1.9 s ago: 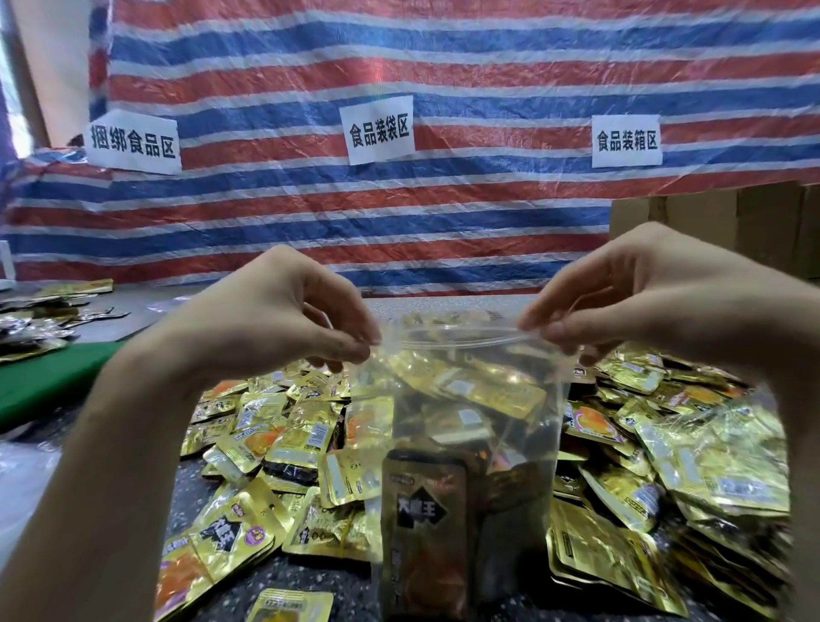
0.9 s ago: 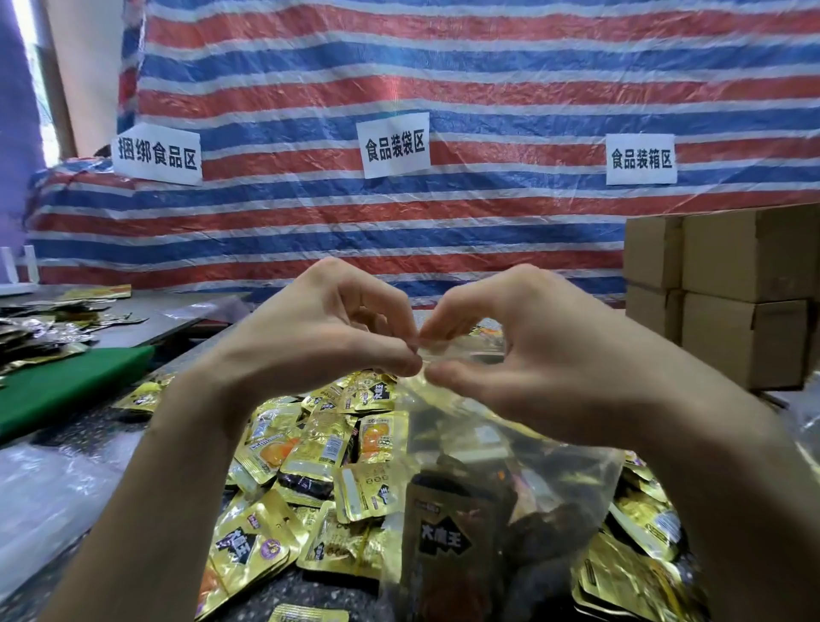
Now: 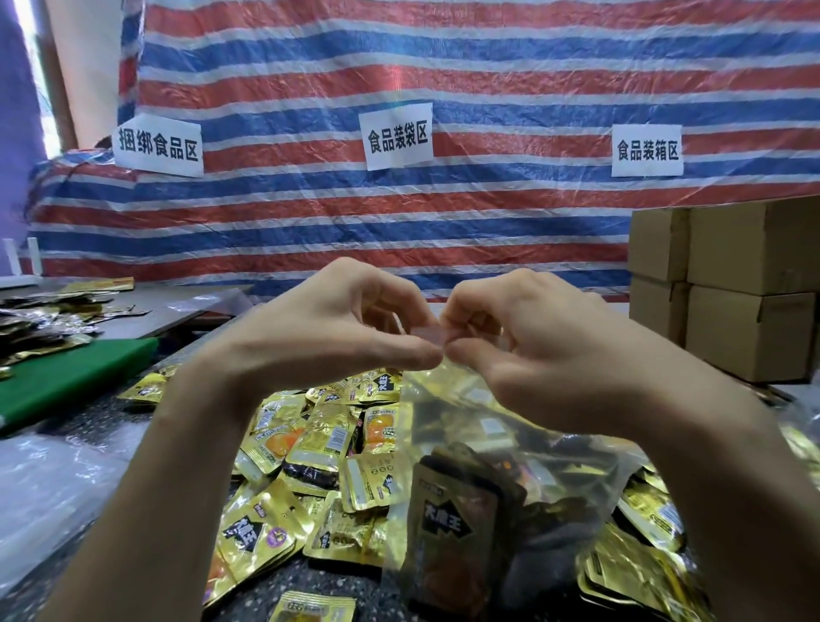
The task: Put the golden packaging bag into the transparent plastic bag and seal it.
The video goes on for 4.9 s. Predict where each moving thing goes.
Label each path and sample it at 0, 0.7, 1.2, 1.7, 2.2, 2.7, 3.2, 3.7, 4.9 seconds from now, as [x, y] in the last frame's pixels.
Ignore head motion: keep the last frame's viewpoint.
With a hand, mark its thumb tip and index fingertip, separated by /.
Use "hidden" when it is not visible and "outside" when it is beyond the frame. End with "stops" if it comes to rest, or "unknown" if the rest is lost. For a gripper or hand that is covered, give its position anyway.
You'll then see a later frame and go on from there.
clear zip bag filled with gold packets: [500, 481] [477, 470] [480, 475] [484, 476] [487, 476] [475, 472] [463, 472] [460, 478] [471, 485]
left hand: [444, 362]/[445, 357] [424, 347]/[420, 346] [449, 350]/[442, 352] [444, 356]/[443, 355] [460, 351]/[455, 358] [480, 351]/[473, 359] [500, 344]/[480, 355] [507, 347]/[500, 356] [489, 367]/[473, 373]
right hand: [435, 340]/[441, 345] [459, 350]/[465, 359] [451, 347]/[461, 354] [468, 345]/[476, 355] [487, 345]/[499, 357] [492, 352]/[502, 363] [484, 352]/[497, 354] [489, 345]/[499, 353] [483, 341]/[499, 358]

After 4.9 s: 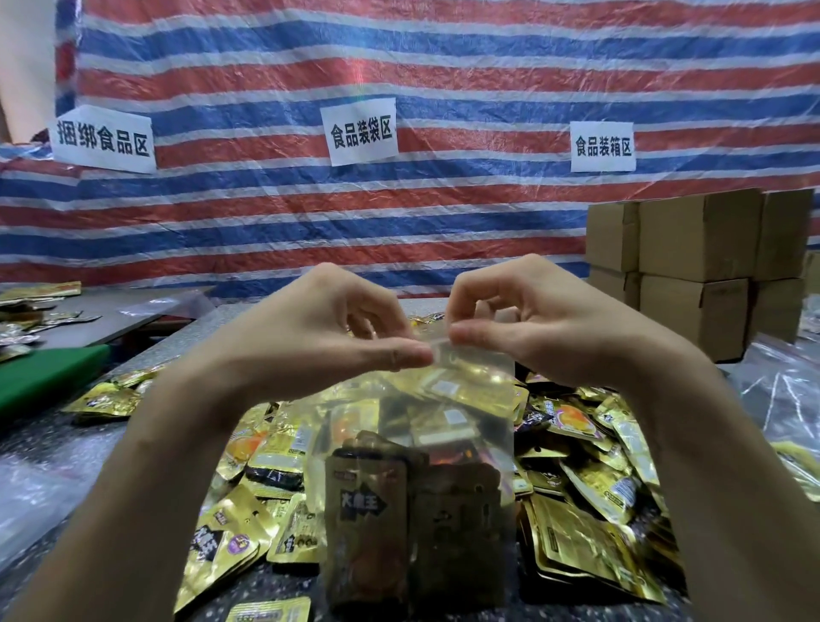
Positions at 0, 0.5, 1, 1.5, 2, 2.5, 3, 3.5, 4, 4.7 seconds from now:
clear zip bag filled with gold packets: hidden hidden hidden hidden [678, 361] [739, 431] [727, 411] stops
clear zip bag with red seal line: hidden hidden hidden hidden hidden hidden hidden outside outside [477, 482]
left hand: [438, 359]/[426, 366] [417, 351]/[396, 369] [402, 354]/[404, 377] [414, 334]/[416, 361] [488, 322]/[475, 294] [542, 420]/[521, 412] [328, 457]/[316, 476] [44, 515]/[8, 506] [30, 435]/outside [492, 424]/[499, 462]
right hand: [436, 334]/[451, 349] [438, 339]/[446, 351] [456, 358]/[460, 358] [469, 540]/[450, 430] [632, 368]/[622, 380] [685, 420]/[735, 449] [541, 386]/[563, 360] [423, 467]/[418, 458] [449, 446]/[449, 442] [468, 424]/[449, 407]

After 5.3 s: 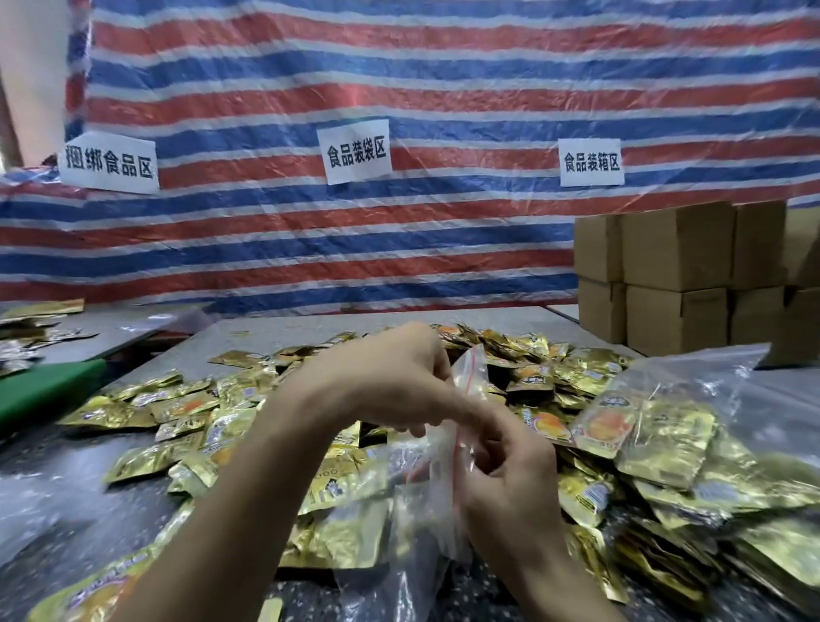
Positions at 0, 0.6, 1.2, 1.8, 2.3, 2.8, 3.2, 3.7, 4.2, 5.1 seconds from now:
clear zip bag with red seal line: [423, 500] [382, 453] [321, 390] [307, 407] [357, 406] [378, 418] [371, 402] [360, 418] [409, 429] [402, 448]
bundle of gold snack packets: [411, 430] [411, 430] [411, 430] [405, 430] [459, 319] [442, 275] [454, 287] [363, 435] [411, 468] [409, 490]
left hand: [502, 414]/[444, 418] [423, 371]/[417, 378] [298, 298]/[301, 308] [338, 349]/[345, 314] [363, 398]/[350, 321] [421, 375]/[395, 361] [395, 363]/[388, 328] [387, 307]/[385, 297] [367, 285]/[356, 329] [409, 369]/[413, 370]
right hand: [450, 429]/[436, 424] [408, 324]/[407, 378] [434, 259]/[446, 283] [432, 428]/[382, 419] [482, 290]/[472, 293] [484, 244]/[482, 267] [481, 252]/[477, 273] [392, 257]/[373, 303] [451, 335]/[442, 321] [425, 451]/[414, 419]

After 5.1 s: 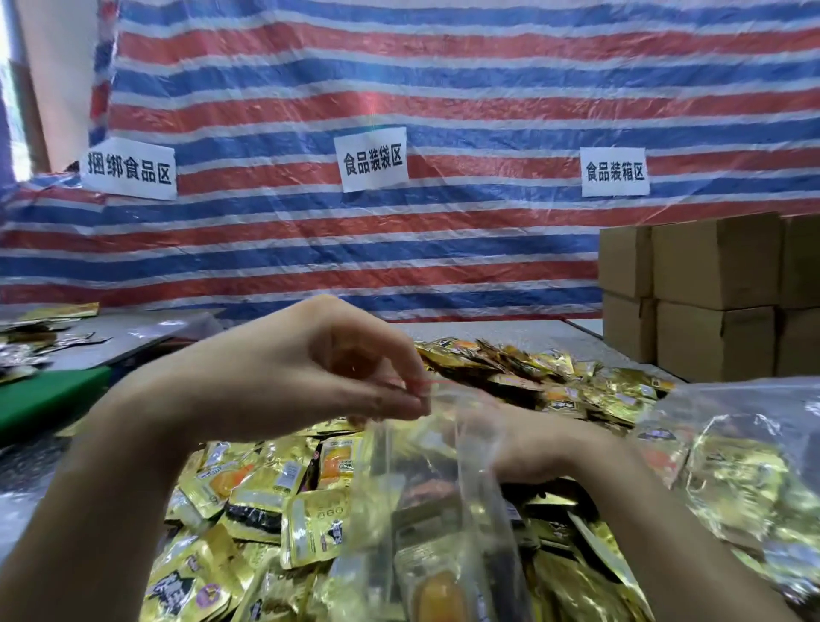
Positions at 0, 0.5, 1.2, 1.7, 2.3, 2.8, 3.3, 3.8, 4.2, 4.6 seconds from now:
clear zip bag with red seal line: [429, 513] [431, 517] [425, 529] [408, 514] [382, 517] [391, 504] [451, 515] [454, 516] [442, 535] [448, 507]
bundle of gold snack packets: [438, 571] [441, 576] [437, 597] [430, 593] [411, 601] [441, 493] [485, 502] [469, 508] [439, 578] [475, 525]
bundle of gold packets with purple markings: hidden hidden [556, 236] [508, 263] [428, 504] [434, 590] [507, 594] [497, 595] [481, 601] [489, 619]
left hand: [437, 407]/[441, 407] [411, 397]/[433, 384] [411, 407]/[432, 393] [385, 410]/[405, 396] [412, 406]/[420, 374] [363, 382]/[385, 329] [343, 404]/[350, 404] [375, 400]/[370, 402] [409, 408]/[396, 413] [417, 370]/[412, 347]
right hand: [446, 489]/[432, 448] [451, 421]/[459, 417] [626, 196]/[579, 214] [578, 231]/[551, 223] [457, 363]/[430, 381] [533, 421]/[510, 414] [553, 412]/[519, 392] [509, 386]/[498, 387] [402, 413]/[400, 407] [413, 365]/[420, 363]

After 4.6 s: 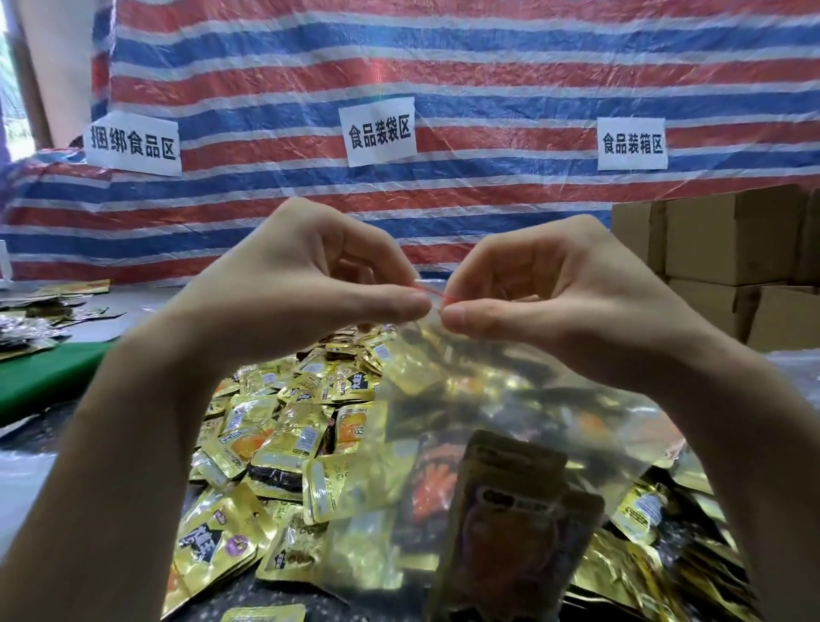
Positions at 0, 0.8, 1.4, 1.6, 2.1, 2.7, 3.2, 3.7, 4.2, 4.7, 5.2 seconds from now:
clear zip bag with red seal line: [474, 455] [457, 466] [447, 467] [442, 466] [431, 481] [430, 481] [437, 478] [444, 472] stops
bundle of gold snack packets: [515, 455] [477, 450] [466, 453] [461, 450] [444, 451] [438, 456] [442, 453] [457, 449] [459, 450] [465, 451] [457, 453]
bundle of gold packets with purple markings: [515, 554] [489, 543] [485, 544] [483, 539] [463, 538] [460, 540] [465, 538] [475, 536] stops
left hand: [446, 324]/[438, 306] [458, 334]/[447, 337] [441, 328]/[430, 333] [447, 343]/[428, 340] [412, 365]/[429, 345] [409, 367]/[420, 353] [427, 352]/[427, 351] [433, 347]/[431, 346] [436, 344]/[431, 332] [441, 352]/[445, 348] [445, 353]/[436, 359]
right hand: [439, 323]/[445, 322] [434, 332]/[437, 337] [438, 349]/[445, 352] [438, 345]/[443, 350] [435, 379]/[434, 377] [436, 391]/[440, 385] [425, 359]/[437, 368] [431, 339]/[438, 355] [443, 357]/[457, 365] [454, 357]/[460, 363] [456, 369]/[468, 374]

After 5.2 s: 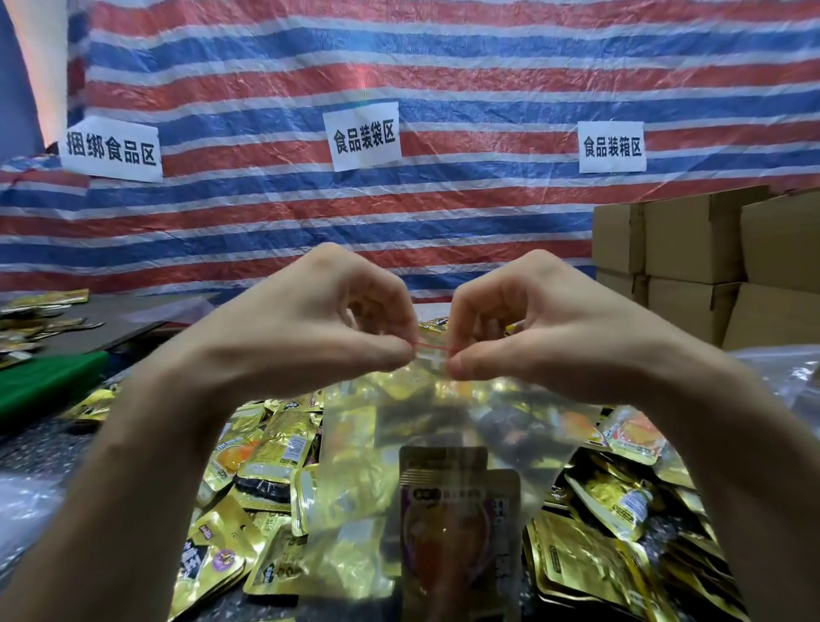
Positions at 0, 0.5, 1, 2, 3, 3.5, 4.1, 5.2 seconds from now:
clear zip bag with red seal line: [429, 481] [423, 487] [398, 489] [356, 488] [385, 485] [390, 488] [403, 488] [535, 447]
bundle of gold snack packets: [443, 459] [438, 457] [420, 459] [379, 462] [409, 458] [413, 460] [427, 462] [565, 416]
bundle of gold packets with purple markings: [459, 545] [450, 545] [438, 546] [400, 545] [427, 549] [429, 550] [437, 552] [577, 527]
left hand: [429, 359]/[420, 366] [428, 366]/[421, 370] [427, 367]/[411, 367] [432, 386]/[393, 385] [456, 374]/[444, 381] [445, 376]/[430, 380] [433, 373]/[424, 373] [301, 362]/[292, 365]
right hand: [440, 375]/[452, 379] [454, 377]/[467, 386] [460, 389]/[468, 390] [494, 388]/[489, 381] [472, 372]/[472, 372] [461, 378]/[466, 378] [449, 380]/[457, 381] [654, 324]/[634, 333]

